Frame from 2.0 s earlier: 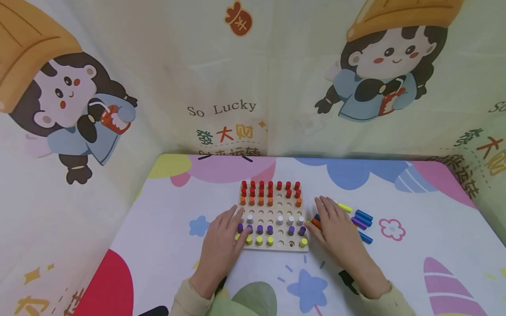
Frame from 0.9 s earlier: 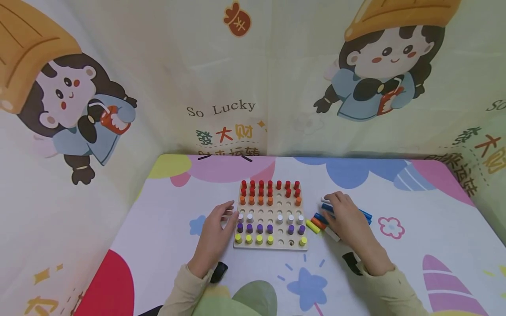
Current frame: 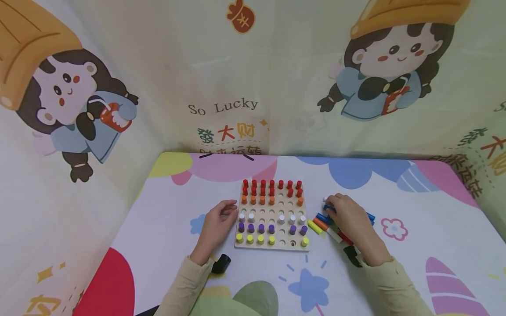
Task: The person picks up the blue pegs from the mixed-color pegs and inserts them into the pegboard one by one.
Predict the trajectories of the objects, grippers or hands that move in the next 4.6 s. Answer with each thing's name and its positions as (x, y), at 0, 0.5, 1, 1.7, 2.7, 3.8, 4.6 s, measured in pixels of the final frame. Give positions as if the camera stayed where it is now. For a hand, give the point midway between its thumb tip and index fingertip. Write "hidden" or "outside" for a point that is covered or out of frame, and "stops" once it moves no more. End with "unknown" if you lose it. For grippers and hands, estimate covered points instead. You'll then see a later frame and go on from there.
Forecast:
blue wooden peg: (329, 207) (329, 207) (328, 206) (327, 204) (312, 198) (295, 195) (279, 196)
right hand: (327, 211) (327, 211) (327, 210) (325, 207) (309, 203) (292, 202) (276, 200)

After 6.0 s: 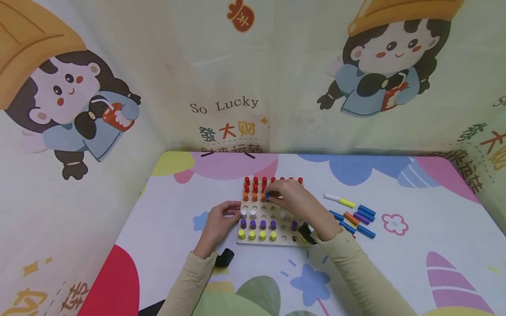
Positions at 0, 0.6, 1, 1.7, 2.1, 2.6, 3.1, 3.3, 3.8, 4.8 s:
blue wooden peg: (268, 196) (262, 199) (253, 200) (248, 201) (245, 204) stops
right hand: (266, 201) (260, 201) (252, 202) (245, 205) (243, 207) (242, 208) (242, 208) (242, 209) (245, 208) (284, 203)

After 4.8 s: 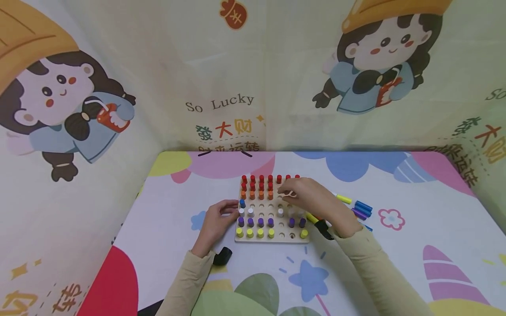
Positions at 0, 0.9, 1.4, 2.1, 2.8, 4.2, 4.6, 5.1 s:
right hand: (281, 201) (302, 207) (308, 211) (315, 216) (320, 214) (315, 212) stops

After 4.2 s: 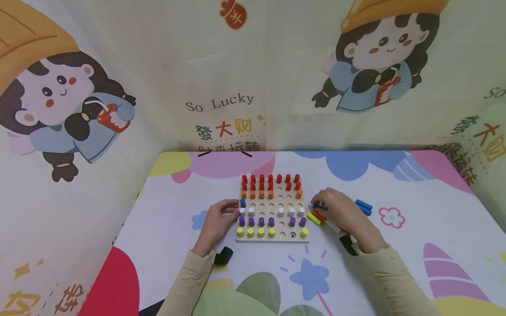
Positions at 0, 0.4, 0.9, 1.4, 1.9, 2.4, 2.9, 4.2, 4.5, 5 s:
blue wooden peg: (316, 205) (317, 206) (316, 206) (316, 207) (316, 205) (316, 205) (311, 201) (290, 196) (282, 195) (275, 196)
right hand: (315, 211) (315, 211) (313, 212) (313, 213) (313, 212) (313, 211) (307, 206) (288, 199) (281, 197) (274, 199)

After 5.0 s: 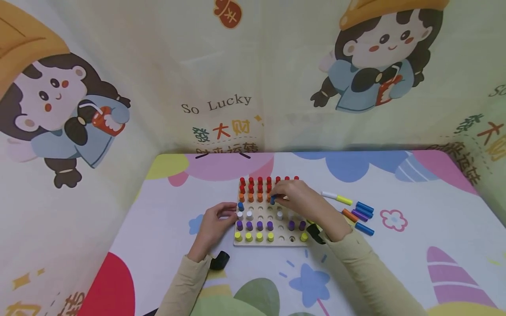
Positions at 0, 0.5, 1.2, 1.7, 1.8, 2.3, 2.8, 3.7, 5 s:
blue wooden peg: (274, 199) (267, 200) (258, 201) (254, 202) (253, 203) (250, 206) stops
right hand: (273, 203) (266, 203) (256, 204) (252, 205) (250, 205) (248, 209) (247, 211) (245, 211) (266, 209)

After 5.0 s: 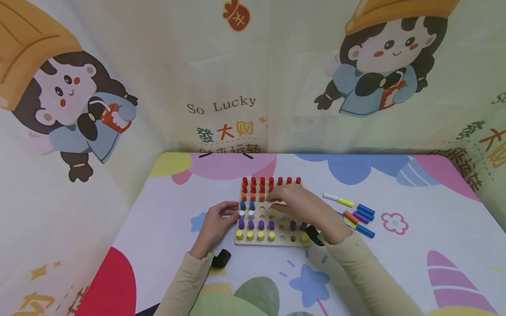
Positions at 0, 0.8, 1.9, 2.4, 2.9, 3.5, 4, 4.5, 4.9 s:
right hand: (269, 209) (290, 210) (318, 214) (325, 216) (329, 217) (330, 216) (330, 216) (326, 214) (322, 212)

